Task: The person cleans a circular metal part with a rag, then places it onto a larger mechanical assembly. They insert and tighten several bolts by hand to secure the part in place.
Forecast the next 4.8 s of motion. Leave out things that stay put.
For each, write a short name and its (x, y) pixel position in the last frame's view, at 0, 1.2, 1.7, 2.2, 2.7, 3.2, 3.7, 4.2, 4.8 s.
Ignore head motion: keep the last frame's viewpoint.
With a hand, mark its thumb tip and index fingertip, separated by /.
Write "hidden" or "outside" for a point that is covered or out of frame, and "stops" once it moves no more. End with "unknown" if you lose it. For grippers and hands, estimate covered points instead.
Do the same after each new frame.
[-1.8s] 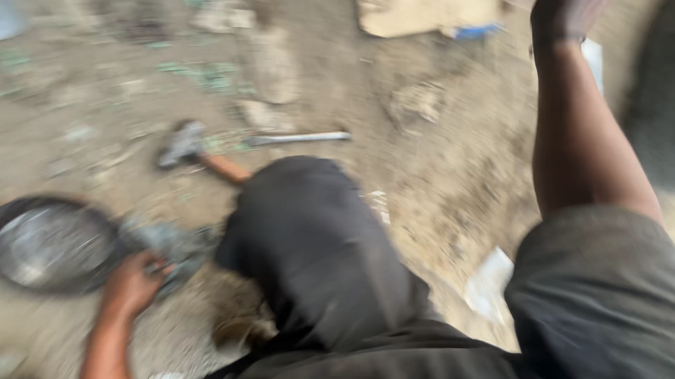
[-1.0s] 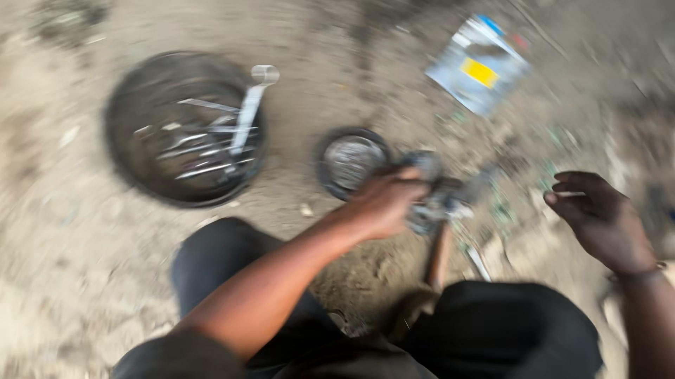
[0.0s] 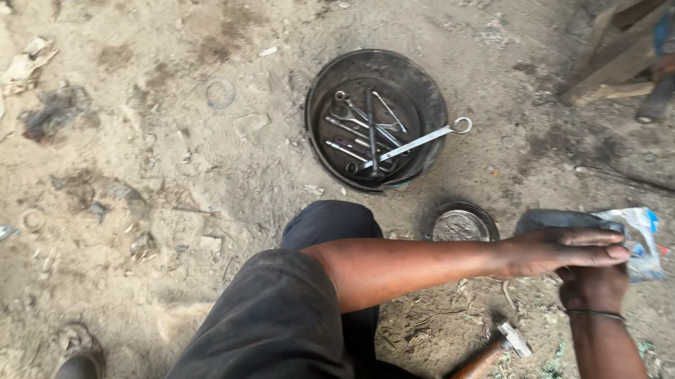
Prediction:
grey-blue rag: (564, 223) (575, 280) (556, 244) (536, 230) (601, 251) (483, 255) (519, 234) (569, 263) (524, 308)
left hand: (596, 252)/(612, 239) (583, 273)/(583, 283) (569, 249)/(550, 245) (555, 205)/(555, 224) (564, 193)/(606, 241) (526, 148)/(540, 150) (548, 197)/(552, 157) (547, 267)/(582, 245) (540, 274)/(600, 238)
right hand: (611, 242)/(587, 228) (651, 266)/(657, 220) (534, 264)/(553, 239) (528, 252)/(595, 212) (637, 230)/(630, 228) (496, 238)/(518, 220) (553, 230)/(567, 224) (608, 230)/(594, 222) (531, 254)/(513, 258)

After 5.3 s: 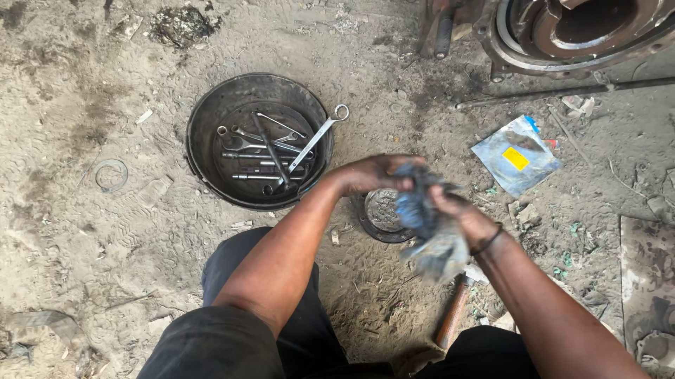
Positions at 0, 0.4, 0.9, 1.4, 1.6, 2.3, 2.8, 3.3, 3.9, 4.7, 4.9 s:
grey-blue rag: (428, 221) (434, 203) (435, 200) (433, 173) (433, 185) (442, 211) (450, 220) (427, 222) (449, 193) (401, 191) (399, 244)
left hand: (410, 191)/(414, 155) (453, 231)/(432, 203) (434, 205)/(444, 187) (434, 191)/(432, 175) (451, 220)/(441, 195) (456, 202)/(443, 190) (421, 206)/(418, 197) (433, 189)/(436, 188) (422, 192)/(426, 185) (406, 174)/(402, 163) (400, 245)/(399, 240)
right hand: (445, 195)/(418, 192) (442, 173)/(445, 166) (442, 201)/(431, 191) (440, 193)/(450, 161) (442, 186)/(440, 179) (457, 178)/(450, 186) (494, 166)/(490, 164) (464, 179)/(432, 162) (436, 189)/(439, 152) (493, 152)/(488, 162) (477, 155)/(483, 156)

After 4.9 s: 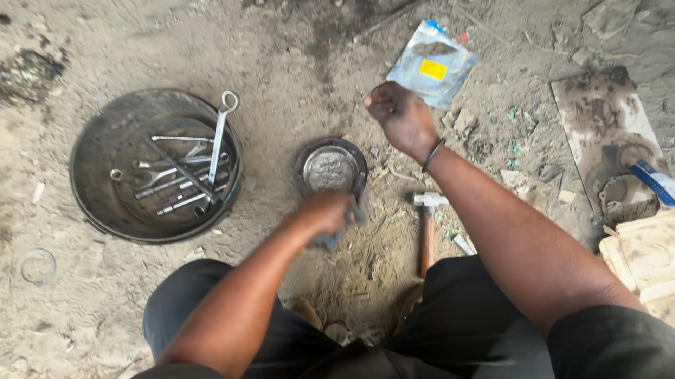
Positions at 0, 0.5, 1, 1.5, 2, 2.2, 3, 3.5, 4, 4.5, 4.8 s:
grey-blue rag: (340, 223) (345, 229) (354, 245) stops
left hand: (347, 219)/(345, 214) (339, 232)/(342, 228) (350, 234)/(344, 216) (351, 228)/(343, 211) (353, 227)/(345, 204) (353, 227)/(346, 204) (357, 226)/(349, 202) (358, 224)/(350, 200) (360, 223)/(350, 203) (363, 218)/(350, 206) (367, 201)/(362, 193)
right hand: (366, 101)/(377, 97) (348, 96)/(371, 21) (317, 83)/outside (304, 72)/outside (343, 37)/outside (355, 55)/outside (424, 66)/outside (400, 78)/(395, 59) (380, 99)/(378, 90) (390, 99)/(385, 91) (382, 81)/(384, 81)

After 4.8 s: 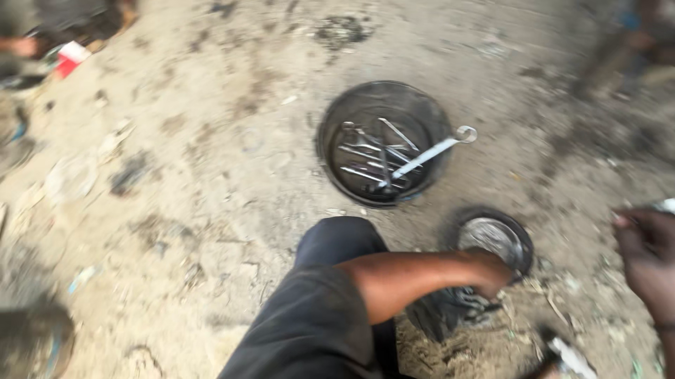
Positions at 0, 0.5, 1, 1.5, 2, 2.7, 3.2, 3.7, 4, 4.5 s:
left hand: (489, 296)/(489, 286) (493, 294)/(494, 289) (500, 296)/(498, 290) (500, 296)/(499, 288) (501, 296)/(498, 287) (498, 293)/(497, 285) (506, 284)/(502, 279) (424, 151)/(436, 139) (183, 147)/(218, 148) outside/(48, 204)
right hand: (616, 221)/(615, 222) (604, 228)/(607, 230) (598, 233)/(601, 230) (597, 232)/(602, 228) (593, 233)/(599, 229) (582, 234)/(594, 230) (579, 238)/(591, 233) (564, 234)/(572, 234) (549, 241)/(555, 240) (548, 252)/(554, 247)

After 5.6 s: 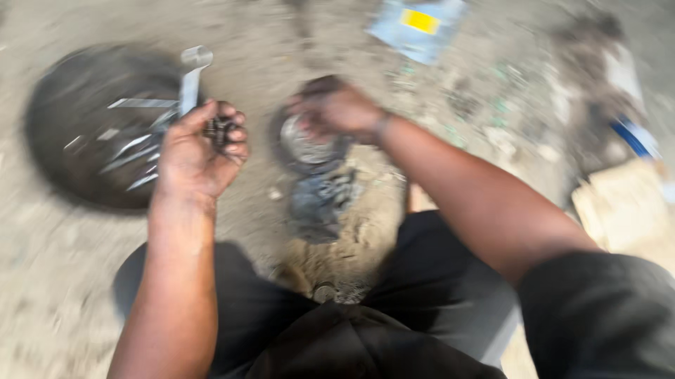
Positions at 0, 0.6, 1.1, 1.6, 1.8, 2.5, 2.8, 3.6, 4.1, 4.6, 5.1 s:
round metal hub cap: (314, 137) (314, 137) (314, 137) (314, 137) (314, 137) (314, 137) (314, 137) (293, 131) (294, 129) (290, 121) (290, 121)
thin ring gasket: hidden (616, 129) (606, 129) (571, 80) (456, 80) (281, 114) (294, 126) (292, 129) (294, 129) (291, 123) (291, 123)
handful of dark bolts: (219, 132) (293, 132) (275, 147) (302, 132) hidden hidden hidden hidden hidden (293, 142) (302, 135)
left hand: (198, 112)/(209, 122) (296, 106)/(300, 125) (282, 121)/(283, 141) (308, 110)/(308, 126) (306, 118)/(306, 131) (265, 167)/(266, 170) (277, 159)/(279, 166) (277, 162)/(272, 165) (277, 163)/(273, 163) (287, 132)/(298, 129) (299, 124)/(307, 120)
right hand: (294, 102)/(295, 107) (537, 132)/(537, 141) (587, 143)/(586, 145) (603, 95)/(592, 97) (504, 85)/(498, 88) (302, 131)/(296, 133) (306, 169)/(310, 172) (328, 139)/(331, 132) (332, 140)/(333, 130) (314, 124)/(312, 123) (309, 124)/(310, 124)

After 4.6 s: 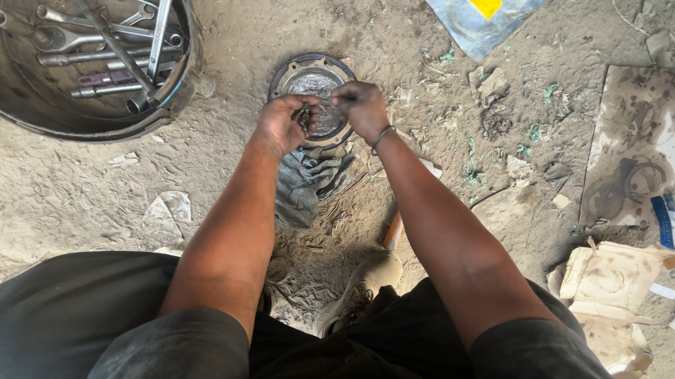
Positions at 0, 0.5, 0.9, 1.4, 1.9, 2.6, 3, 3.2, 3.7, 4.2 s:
handful of dark bolts: (304, 117) (318, 117) (319, 114) (320, 110) hidden hidden hidden hidden hidden hidden
left hand: (300, 102)/(314, 102) (319, 101)/(331, 100) (321, 98)/(331, 100) (314, 84)/(328, 92) (334, 135)/(326, 138) (337, 142)/(335, 135) (340, 141)/(340, 122) (346, 129)/(340, 122) (343, 123)/(337, 118) (341, 121)/(336, 118)
right hand: (336, 101)/(334, 99) (331, 101)/(332, 102) (333, 106)/(330, 101) (318, 96)/(322, 95) (371, 117)/(368, 115) (360, 125)/(354, 119) (358, 126)/(351, 117) (356, 122)/(350, 113) (355, 107)/(351, 106) (350, 112)/(344, 110)

